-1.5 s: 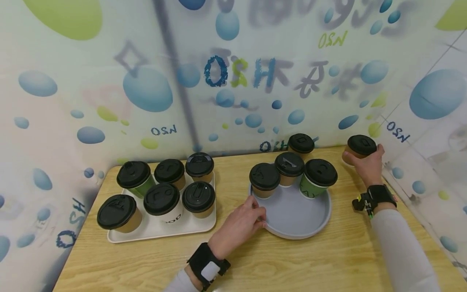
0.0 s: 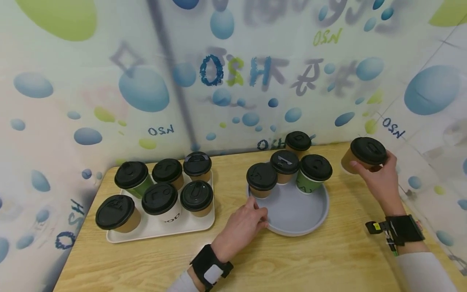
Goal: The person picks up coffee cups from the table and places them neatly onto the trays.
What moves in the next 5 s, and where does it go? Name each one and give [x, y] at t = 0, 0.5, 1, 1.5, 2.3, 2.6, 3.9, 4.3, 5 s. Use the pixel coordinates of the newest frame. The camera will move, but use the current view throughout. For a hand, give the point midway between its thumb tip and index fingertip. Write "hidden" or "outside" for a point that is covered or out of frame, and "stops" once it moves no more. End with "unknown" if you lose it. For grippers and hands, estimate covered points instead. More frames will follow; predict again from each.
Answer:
brown paper coffee cup with black lid: [364, 156] [366, 167] [354, 183] [326, 194] [319, 199] [319, 198] [316, 187] stops
brown paper coffee cup with black lid: [298, 144] [298, 144] [298, 144] [298, 144] [298, 144] [298, 144] [297, 143] [295, 143] [340, 131]
left hand: [263, 225] [264, 226] [263, 227] [258, 228] [262, 232] [256, 225] stops
right hand: [366, 156] [368, 167] [352, 183] [328, 193] [319, 199] [322, 199] [298, 142] [293, 141] [340, 127]

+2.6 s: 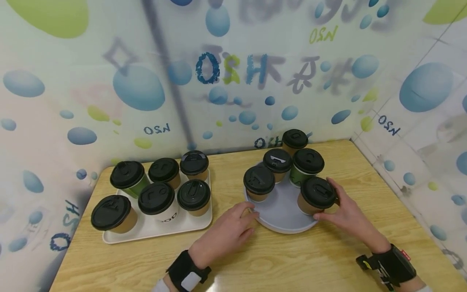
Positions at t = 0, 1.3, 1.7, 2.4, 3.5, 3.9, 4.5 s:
brown paper coffee cup with black lid: [316, 196] [313, 185] stops
brown paper coffee cup with black lid: [294, 141] [294, 141] [292, 141] [336, 129] [331, 172] [313, 197] [299, 209]
right hand: [319, 196] [295, 140] [290, 139] [337, 125] [335, 170] [315, 197] [298, 209]

